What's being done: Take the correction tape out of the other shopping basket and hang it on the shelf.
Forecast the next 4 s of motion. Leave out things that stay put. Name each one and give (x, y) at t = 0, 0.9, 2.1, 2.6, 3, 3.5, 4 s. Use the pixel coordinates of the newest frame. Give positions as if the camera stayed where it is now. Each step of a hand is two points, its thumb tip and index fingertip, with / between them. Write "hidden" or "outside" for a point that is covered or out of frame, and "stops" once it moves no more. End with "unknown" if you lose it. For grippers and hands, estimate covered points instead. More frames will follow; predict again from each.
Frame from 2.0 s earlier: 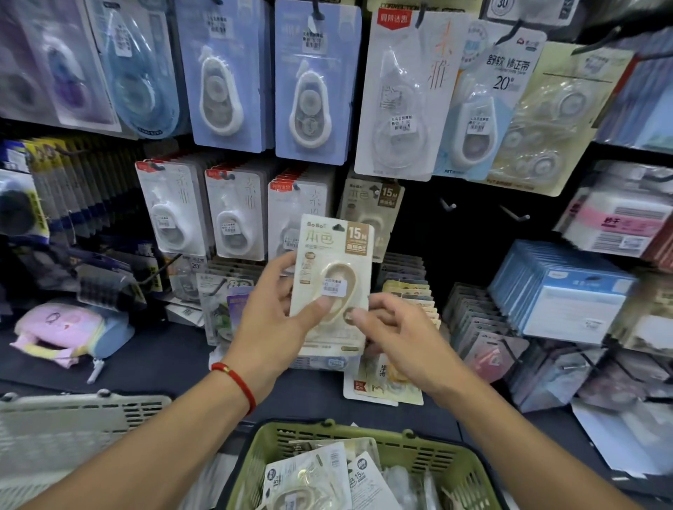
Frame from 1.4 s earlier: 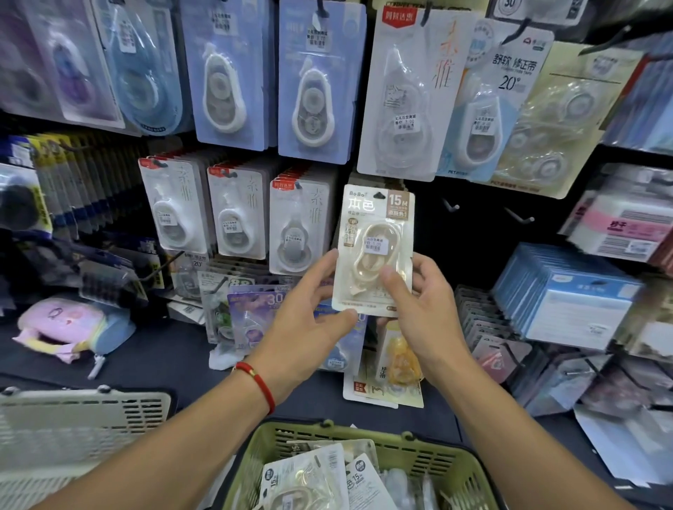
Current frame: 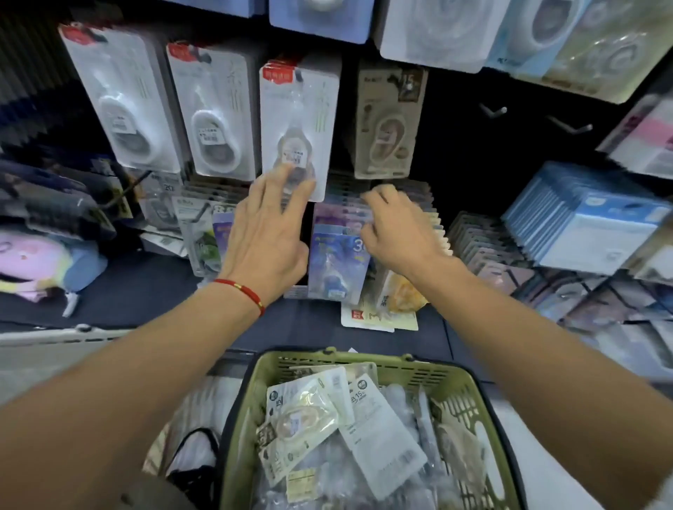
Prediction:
beige correction tape pack: (303, 421) (314, 461) (262, 455) (193, 463) (240, 487) (207, 471) (243, 374)
beige correction tape pack: (352, 374) (352, 374) (313, 444) (247, 457) (262, 435) (227, 437) (258, 359)
beige correction tape pack: (381, 436) (381, 436) (381, 436) (325, 476) (328, 505) (287, 471) (314, 378)
beige correction tape pack: hidden hidden hidden (358, 405) (358, 405) (340, 393) (376, 336)
left hand: (285, 242)/(304, 184) (248, 439)/(258, 448) (324, 443)/(303, 411) (254, 439)/(210, 418) (291, 410)/(310, 409) (284, 443)/(241, 416) (309, 375)/(252, 358)
right hand: (368, 225)/(366, 200) (331, 415)/(322, 392) (357, 429)/(347, 416) (342, 425)/(339, 406) (332, 476)/(319, 474) (355, 392)/(350, 367) (404, 327)/(401, 327)

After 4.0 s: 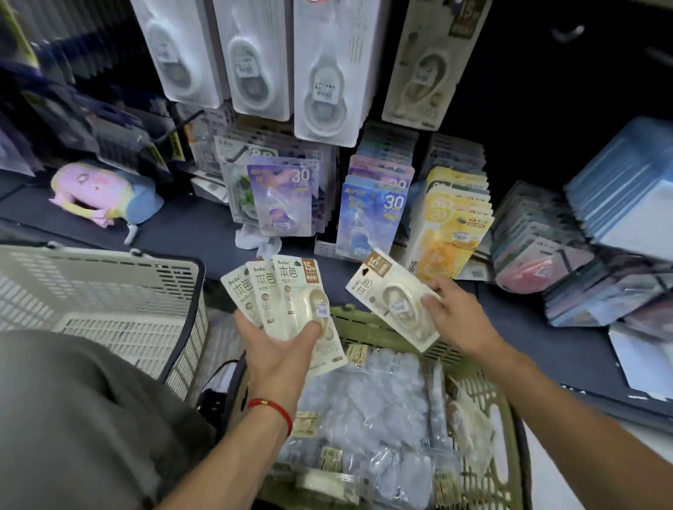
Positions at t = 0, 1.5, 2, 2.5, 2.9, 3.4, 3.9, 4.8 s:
beige correction tape pack: (241, 294) (268, 49) (258, 69) (236, 55) (300, 88) (327, 134) (309, 115) (436, 106)
beige correction tape pack: (268, 294) (302, 64) (324, 114) (305, 94) (359, 123) (442, 100) (450, 89) hidden
beige correction tape pack: (310, 313) (363, 108) (444, 95) (443, 82) (437, 33) hidden hidden hidden
beige correction tape pack: (394, 300) (442, 26) (442, 26) hidden hidden hidden hidden hidden
left hand: (318, 322)/(267, 297) (366, 151)/(314, 72) (344, 115)/(293, 73) (327, 103)/(265, 55) (377, 146)/(328, 87) (337, 139)/(317, 92) (318, 117)/(291, 83) (375, 186)/(387, 116)
right hand: (426, 295)/(423, 295) (402, 145)/(400, 133) (450, 122)/(471, 108) (461, 118)/(480, 105) (370, 169)/(376, 161) (449, 118)/(469, 110) (466, 98)/(485, 92) (448, 121)/(459, 116)

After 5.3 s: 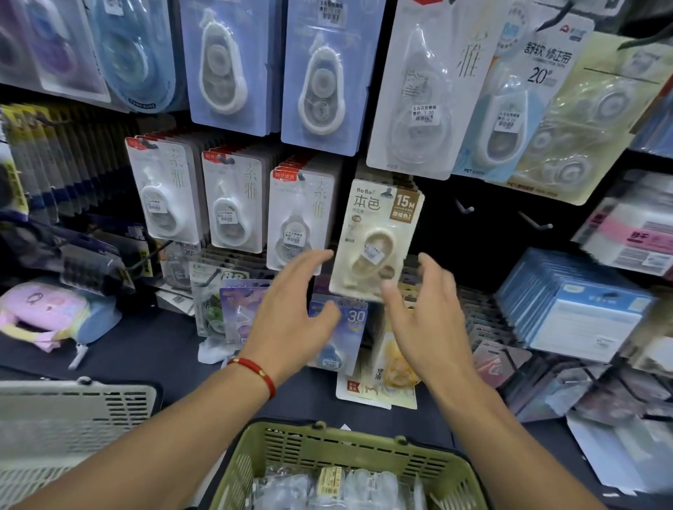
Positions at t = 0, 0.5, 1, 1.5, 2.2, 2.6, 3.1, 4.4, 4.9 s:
beige correction tape pack: hidden outside outside outside (256, 501) outside (328, 359) (402, 208) hidden
beige correction tape pack: hidden hidden outside outside outside (363, 501) (364, 382) (344, 255) (380, 248)
green shopping basket: (345, 470) (345, 470) outside outside stops
left hand: (330, 301)/(334, 248) (299, 308)/(305, 247) (296, 454)/(321, 429) outside (255, 500)/(246, 479) (307, 490)/(292, 476) (388, 419)/(349, 358) (335, 265)/(311, 224) (357, 286)/(347, 235)
right hand: (389, 279)/(414, 253) (370, 273)/(365, 249) (440, 478)/(444, 480) outside outside outside (380, 387)/(385, 374) (354, 269)/(360, 258) (391, 252)/(399, 247)

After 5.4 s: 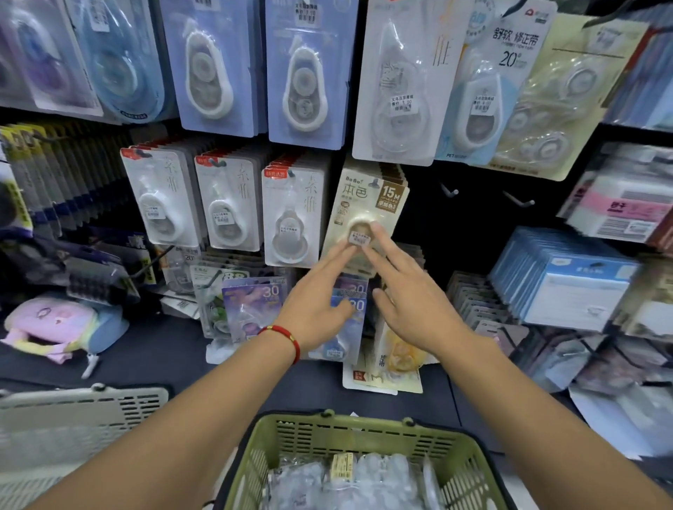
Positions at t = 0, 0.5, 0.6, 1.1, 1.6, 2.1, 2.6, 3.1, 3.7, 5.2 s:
clear correction tape multipack: hidden hidden hidden hidden (386, 457) (296, 488) (326, 503) (322, 490) (317, 475) hidden
clear correction tape multipack: hidden hidden hidden hidden hidden (393, 490) (418, 464) (324, 485) (341, 487) hidden
clear correction tape multipack: hidden hidden hidden hidden outside outside (436, 503) (432, 492) (454, 480) hidden
left hand: (345, 302)/(358, 243) (304, 465)/(323, 433) outside/(317, 473) outside (389, 487)/(371, 415) (296, 473)/(291, 472) (339, 485)/(325, 488) (329, 486)/(307, 487) (345, 477)/(330, 478) outside/(328, 500)
right hand: (375, 287)/(364, 240) (433, 500)/(428, 481) outside/(424, 503) (410, 492)/(394, 460) (397, 422)/(396, 443) outside/(361, 485) (464, 502)/(445, 481) (429, 495)/(435, 489) (465, 457)/(457, 447) (491, 488)/(493, 476)

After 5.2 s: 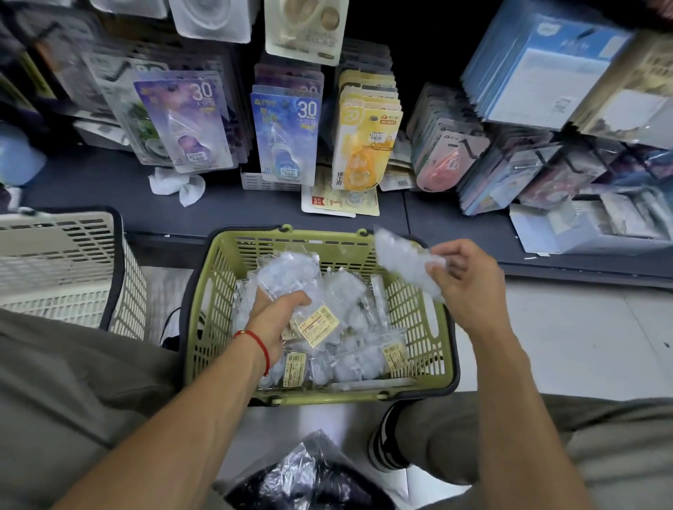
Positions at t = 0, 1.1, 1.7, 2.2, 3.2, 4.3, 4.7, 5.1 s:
clear correction tape multipack: hidden hidden hidden hidden hidden (292, 13) (299, 22) outside
clear correction tape multipack: (408, 263) (291, 276) (301, 52) outside outside outside outside outside
clear correction tape multipack: (379, 300) (348, 270) (361, 134) outside outside outside hidden hidden
left hand: (309, 300)/(289, 290) (299, 286)/(268, 269) (332, 153)/(304, 120) (310, 4)/outside outside outside (326, 3)/outside (324, 4)/outside
right hand: (427, 264)/(430, 254) (354, 296)/(356, 267) (346, 163)/(356, 136) outside/(432, 1) outside (428, 7)/(449, 3) (323, 42)/(338, 39) (390, 19)/(375, 31)

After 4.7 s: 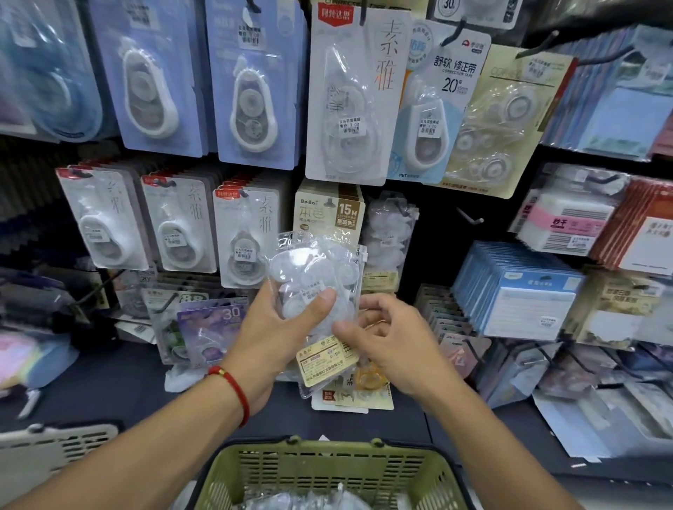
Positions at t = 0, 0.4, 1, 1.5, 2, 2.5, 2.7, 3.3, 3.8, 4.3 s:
clear correction tape multipack: hidden hidden (278, 264) (278, 264) (310, 289) (307, 290) (305, 289) (319, 290) (394, 280) (403, 273)
clear correction tape multipack: hidden (302, 288) (323, 274) (323, 275) (379, 284) (402, 273) (410, 272) (391, 242) hidden hidden
clear correction tape multipack: (316, 307) (360, 280) (408, 275) (408, 273) (394, 213) hidden hidden hidden hidden hidden
left hand: (336, 298)/(316, 271) (335, 301)/(308, 263) (309, 290)/(294, 262) (307, 288)/(289, 260) (335, 301)/(316, 274) (323, 297)/(310, 269) (314, 296)/(307, 268) (319, 302)/(321, 268) (354, 342)/(354, 284) (367, 346)/(371, 282)
right hand: (333, 320)/(346, 304) (385, 290)/(375, 298) (429, 295)/(421, 305) (432, 282)/(422, 290) (393, 287)/(389, 293) (426, 258)/(413, 266) (434, 259)/(423, 266) (395, 284)/(394, 278) (417, 273)/(406, 289) (428, 260)/(415, 271)

